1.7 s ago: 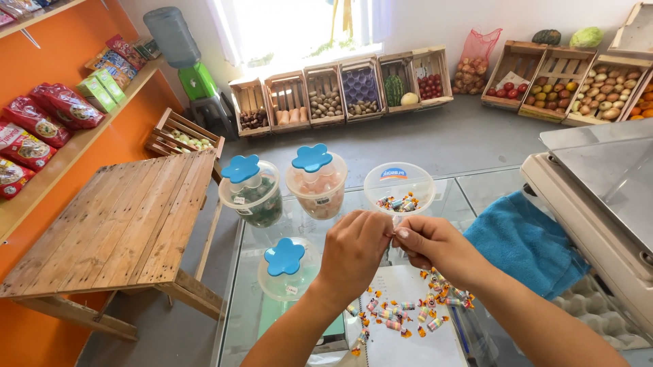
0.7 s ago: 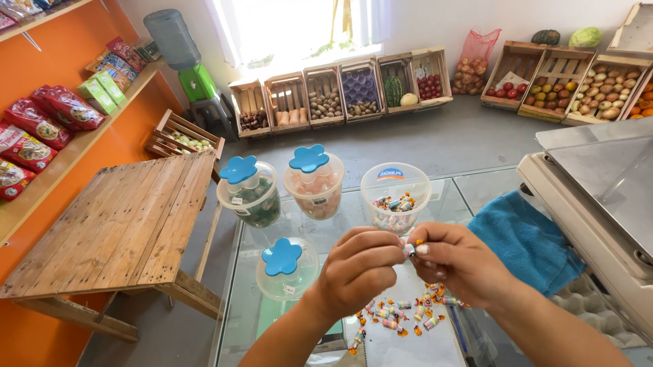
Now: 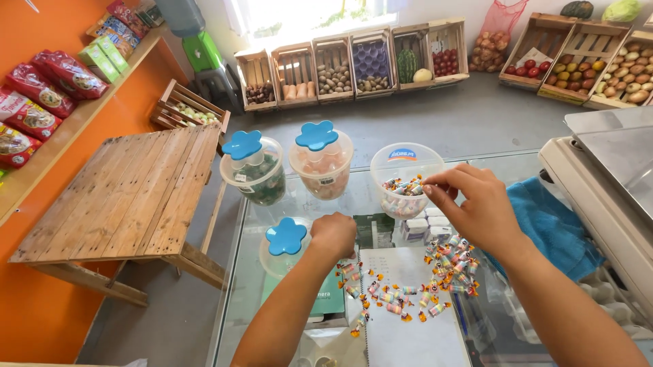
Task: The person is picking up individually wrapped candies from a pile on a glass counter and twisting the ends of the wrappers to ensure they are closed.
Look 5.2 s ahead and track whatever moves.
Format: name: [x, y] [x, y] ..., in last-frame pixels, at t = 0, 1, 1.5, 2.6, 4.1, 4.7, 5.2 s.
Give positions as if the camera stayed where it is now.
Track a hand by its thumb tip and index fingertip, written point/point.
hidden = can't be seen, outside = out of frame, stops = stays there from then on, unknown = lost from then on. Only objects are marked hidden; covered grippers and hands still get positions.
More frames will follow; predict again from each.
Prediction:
pastel candy roll in twist wrapper: hidden [398, 231] [398, 244] hidden hidden hidden hidden
pastel candy roll in twist wrapper: hidden hidden hidden hidden [388, 238] [398, 240] [401, 228]
left hand: [352, 256]/[342, 239] [389, 224]/[394, 227] [397, 241]/[396, 235] [386, 224]/[386, 187] [393, 246]/[382, 229] [407, 252]/[393, 228] [402, 225]/[389, 220]
right hand: [428, 185]/[425, 182] [406, 220]/[406, 246] [413, 232]/[406, 236] [422, 188]/[424, 185] [407, 238]/[403, 236] [410, 241]/[408, 242] [422, 231]/[412, 233]

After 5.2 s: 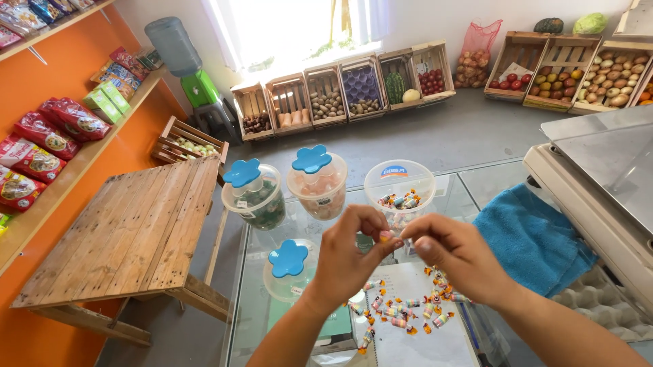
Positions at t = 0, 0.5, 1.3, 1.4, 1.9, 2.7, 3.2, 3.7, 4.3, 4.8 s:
pastel candy roll in twist wrapper: [393, 239] [404, 246] hidden hidden hidden hidden hidden hidden hidden hidden
pastel candy roll in twist wrapper: hidden hidden [366, 285] [369, 288] [386, 242] [391, 248] [403, 252] [390, 261] [383, 236] [405, 186]
left hand: [393, 236]/[379, 231] [401, 246]/[395, 245] [375, 268]/[370, 246] [373, 289]/[368, 267] [372, 254]/[373, 234] [380, 237]/[386, 242] [402, 257]/[391, 266] [397, 272]/[377, 273] [399, 242]/[374, 220] [384, 255]/[373, 221]
right hand: [412, 240]/[404, 243] [412, 246]/[405, 258] [421, 187]/[426, 184] [420, 187]/[424, 185] [407, 233]/[401, 233] [401, 249]/[403, 262] [405, 262]/[416, 281] [403, 309]/[404, 324] [403, 243]/[399, 253] [419, 187]/[422, 184]

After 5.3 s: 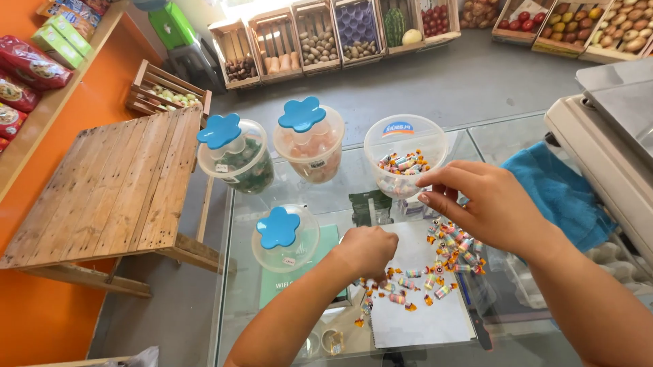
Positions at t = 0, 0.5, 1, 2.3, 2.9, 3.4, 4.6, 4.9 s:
pastel candy roll in twist wrapper: [380, 279] [383, 228] [401, 248] [428, 215] hidden hidden hidden hidden
pastel candy roll in twist wrapper: hidden hidden hidden hidden hidden [391, 253] [403, 213] [392, 219]
left hand: [385, 283]/[380, 257] [385, 231]/[389, 208] [402, 232]/[395, 229] [417, 230]/[403, 240] [394, 298]/[395, 264] [383, 272]/[397, 243] [396, 205]/[402, 209] [408, 232]/[367, 198]
right hand: [427, 194]/[419, 184] [407, 238]/[399, 214] [423, 233]/[412, 228] [431, 212]/[429, 208] [432, 147]/[432, 133] [431, 204]/[421, 197] [417, 215]/[407, 236] [441, 201]/[420, 211]

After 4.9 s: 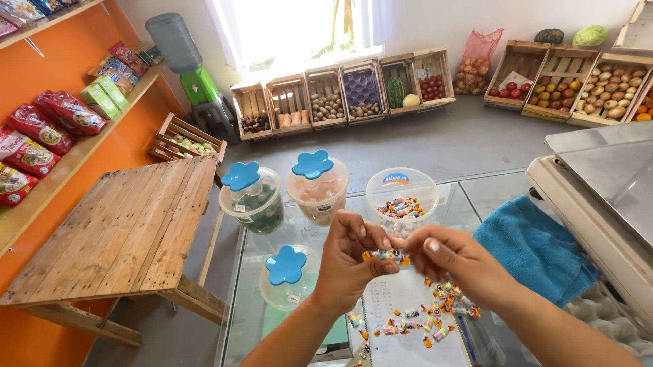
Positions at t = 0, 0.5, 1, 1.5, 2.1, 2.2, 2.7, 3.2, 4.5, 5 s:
pastel candy roll in twist wrapper: [386, 256] [387, 242] hidden hidden hidden hidden hidden hidden hidden hidden
pink candy roll in twist wrapper: [392, 330] [392, 330] [392, 330] [390, 283] [392, 261] [393, 264] [389, 254] [390, 276] hidden hidden
pastel candy roll in twist wrapper: [354, 319] [354, 319] [354, 319] [354, 319] [354, 319] [354, 319] [354, 319] [354, 319] [391, 235] [412, 233]
left hand: [399, 266]/[364, 236] [397, 241]/[370, 238] [405, 321]/[401, 292] [385, 297]/[385, 281] [393, 264]/[386, 249] [393, 266]/[386, 247] [393, 250]/[379, 230] [392, 258]/[384, 264] [382, 246]/[386, 235] [404, 227]/[406, 223]
right hand: [428, 241]/[411, 251] [405, 248]/[405, 252] [426, 196]/[429, 195] [416, 239]/[409, 237] [404, 264]/[400, 260] [403, 264]/[400, 258] [401, 275]/[420, 252] [425, 264]/[422, 272] [415, 256]/[410, 232] [422, 232]/[417, 235]

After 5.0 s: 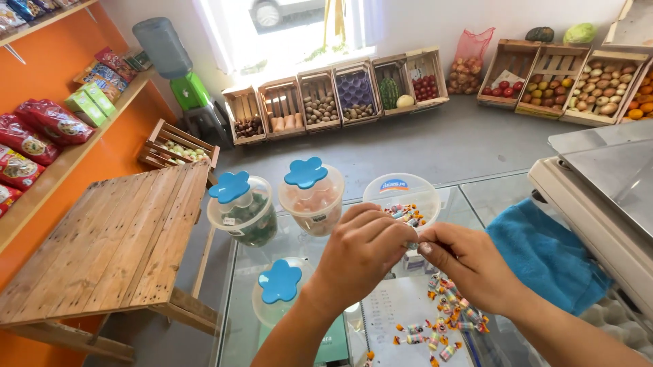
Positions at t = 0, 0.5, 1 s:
pastel candy roll in twist wrapper: [413, 246] [427, 292] [412, 241]
left hand: [405, 242]/[407, 239] [419, 283]/[423, 262] [413, 252]/[397, 223]
right hand: [424, 246]/[419, 249] [431, 274]/[434, 267] [439, 286]/[445, 243]

